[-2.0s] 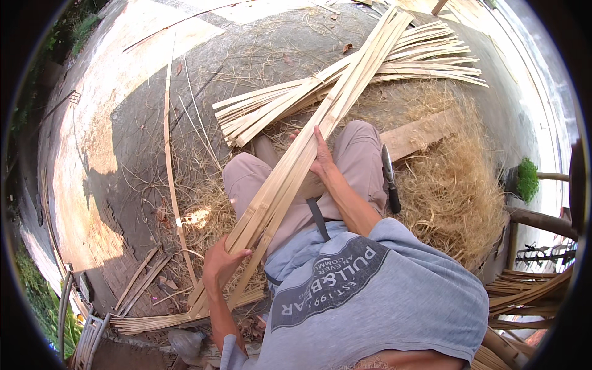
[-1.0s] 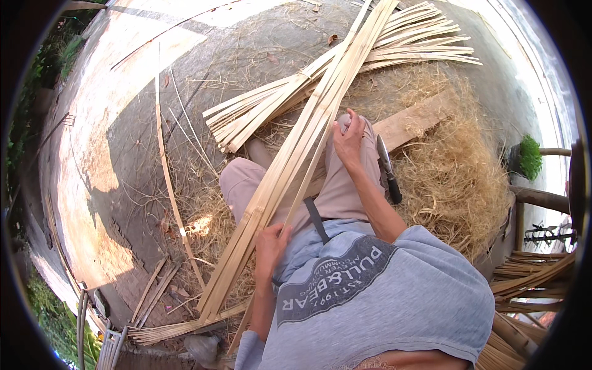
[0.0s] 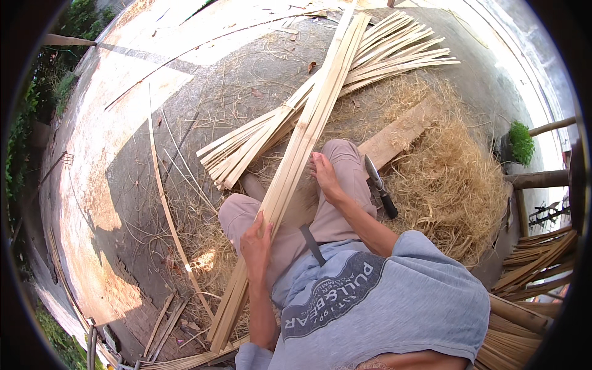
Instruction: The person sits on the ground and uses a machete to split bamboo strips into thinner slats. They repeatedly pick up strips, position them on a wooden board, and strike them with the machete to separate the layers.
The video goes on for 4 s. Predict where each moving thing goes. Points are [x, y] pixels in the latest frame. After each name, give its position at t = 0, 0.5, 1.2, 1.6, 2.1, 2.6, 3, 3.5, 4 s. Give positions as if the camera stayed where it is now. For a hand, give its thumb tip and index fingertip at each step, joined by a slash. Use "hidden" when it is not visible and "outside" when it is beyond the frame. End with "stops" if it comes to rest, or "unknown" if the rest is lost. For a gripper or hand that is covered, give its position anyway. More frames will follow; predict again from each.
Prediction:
bundle of wide bamboo slats: [293, 165] [288, 170] [282, 159] [280, 163] [279, 187] [275, 197] [280, 185] stops
left hand: [271, 225]/[261, 214] [270, 271]/[232, 247] [248, 265]/[230, 250] [266, 229]/[244, 209] [234, 242]/[222, 232] [208, 290]/[219, 273] [227, 274]/[233, 273] stops
right hand: [316, 155]/[311, 155] [295, 155]/[283, 161] [292, 118]/[283, 120] [305, 102]/[299, 106] [306, 134]/[316, 136] [273, 185]/[268, 172] [282, 164]/[278, 155] [274, 146]/[275, 143] [253, 211]/[254, 206]

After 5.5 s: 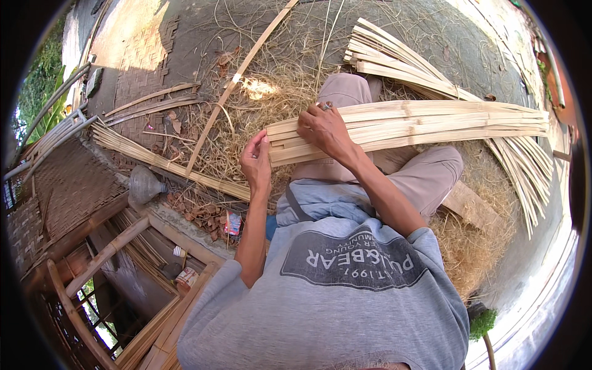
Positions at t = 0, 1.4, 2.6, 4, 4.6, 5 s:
bundle of wide bamboo slats: [388, 125] [391, 123] [412, 120] [423, 133] [442, 139] [411, 136]
left hand: [263, 138]/[263, 132] [270, 135]/[265, 135] [363, 115]/[360, 105] [388, 155]/[386, 144] [376, 165]/[374, 159] [379, 165]/[375, 153]
right hand: [301, 128]/[305, 122] [296, 129]/[300, 120] [415, 121]/[415, 120] [434, 139]/[419, 124] [458, 126]/[445, 117] [448, 125]/[433, 115]

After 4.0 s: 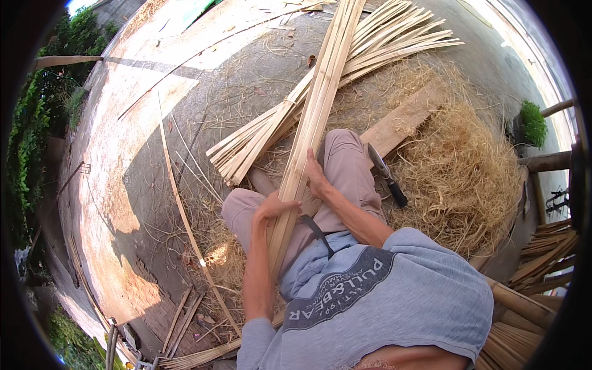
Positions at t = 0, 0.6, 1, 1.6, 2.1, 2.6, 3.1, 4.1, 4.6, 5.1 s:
bundle of wide bamboo slats: [303, 157] [305, 149] [301, 171] [304, 172] [304, 155] [302, 159] [306, 159] [314, 197] [322, 191] [324, 189]
thin curved bamboo tie strip: [225, 289] [225, 289] [225, 289] [225, 289] [225, 289] [225, 289] [225, 289] [225, 289] [218, 286] [207, 296]
left hand: [301, 203]/[297, 197] [295, 222]/[297, 217] [302, 216]/[298, 210] [298, 230]/[299, 228] [299, 242]/[300, 227] [292, 228]/[297, 218] [296, 227]/[297, 224] [304, 211]/[284, 196] [228, 278]/[230, 278] [223, 302]/[220, 305]
right hand: [314, 148]/[302, 153] [301, 127]/[292, 134] [307, 128]/[298, 137] [317, 139]/[314, 143] [300, 136]/[290, 145] [299, 130]/[294, 138] [303, 130]/[310, 131] [289, 178]/[287, 171] [290, 175]/[292, 176] [291, 174]/[296, 177]

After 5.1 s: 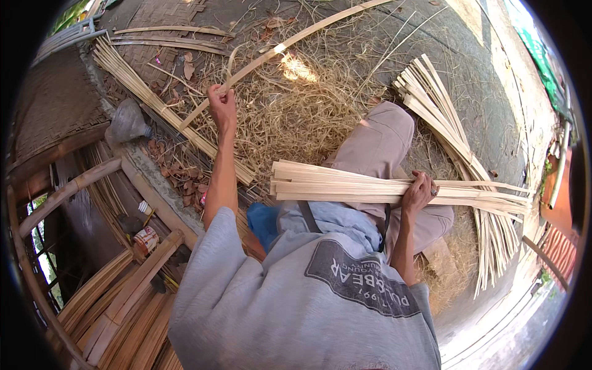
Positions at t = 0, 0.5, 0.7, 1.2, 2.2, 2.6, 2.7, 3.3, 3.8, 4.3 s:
bundle of wide bamboo slats: [393, 191] [383, 188] [385, 186] [399, 181] [399, 181] [417, 188] [420, 181] [412, 174] [409, 176] [409, 183]
thin curved bamboo tie strip: [229, 67] [187, 75] [204, 40] [410, 81] [443, 222] [428, 207] [414, 197] [411, 201] [448, 175] [435, 179]
left hand: [229, 91]/[222, 88] [177, 76]/[182, 78] [222, 43]/[218, 39] [390, 105]/[392, 94] [405, 163]/[401, 146] [407, 198]/[404, 190] [411, 192]/[407, 183] [401, 187]/[410, 168] [389, 185]/[401, 168] [406, 193]/[401, 176]
right hand: [423, 174]/[415, 173] [424, 172]/[425, 168] [425, 167]/[427, 160] [390, 138]/[386, 133] [420, 221]/[417, 218] [397, 191]/[396, 188] [397, 181]/[394, 179] [402, 217]/[396, 222] [416, 186]/[417, 182] [418, 174]/[417, 175]

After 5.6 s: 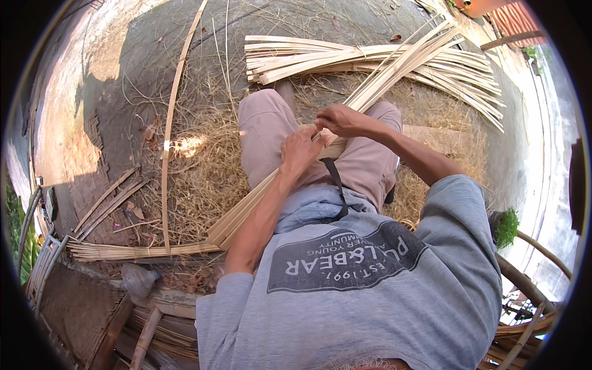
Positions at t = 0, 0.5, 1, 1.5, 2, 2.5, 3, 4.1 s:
left hand: [327, 140]/[319, 130] [323, 152]/[311, 142] [321, 154]/[306, 148] [319, 150]/[315, 124] [317, 147]/[320, 126] [314, 145]/[320, 124] [315, 146]/[325, 129] [315, 149]/[324, 131]
right hand: [319, 125]/[323, 126] [334, 142]/[338, 141] [316, 117]/[322, 113] [332, 141]/[330, 141] [328, 141]/[329, 137] [324, 134]/[325, 132] [326, 138]/[327, 138] [333, 144]/[332, 136]

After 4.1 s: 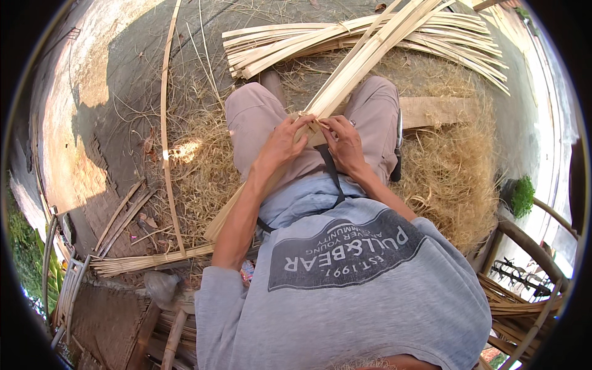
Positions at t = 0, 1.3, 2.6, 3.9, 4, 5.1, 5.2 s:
thin curved bamboo tie strip: [311, 119] [307, 119] [304, 118] [301, 114] stops
left hand: [306, 137]/[312, 117] [312, 134]/[295, 111] [312, 129]/[299, 127] [300, 128]/[297, 128] [302, 128]/[298, 126] [293, 117]/[288, 113] [291, 116]/[287, 113]
right hand: [323, 130]/[321, 122] [324, 130]/[320, 123] [310, 119]/[315, 121] [320, 119]/[314, 117] [320, 119]/[313, 117] [305, 115]/[301, 110] [304, 114]/[300, 108]

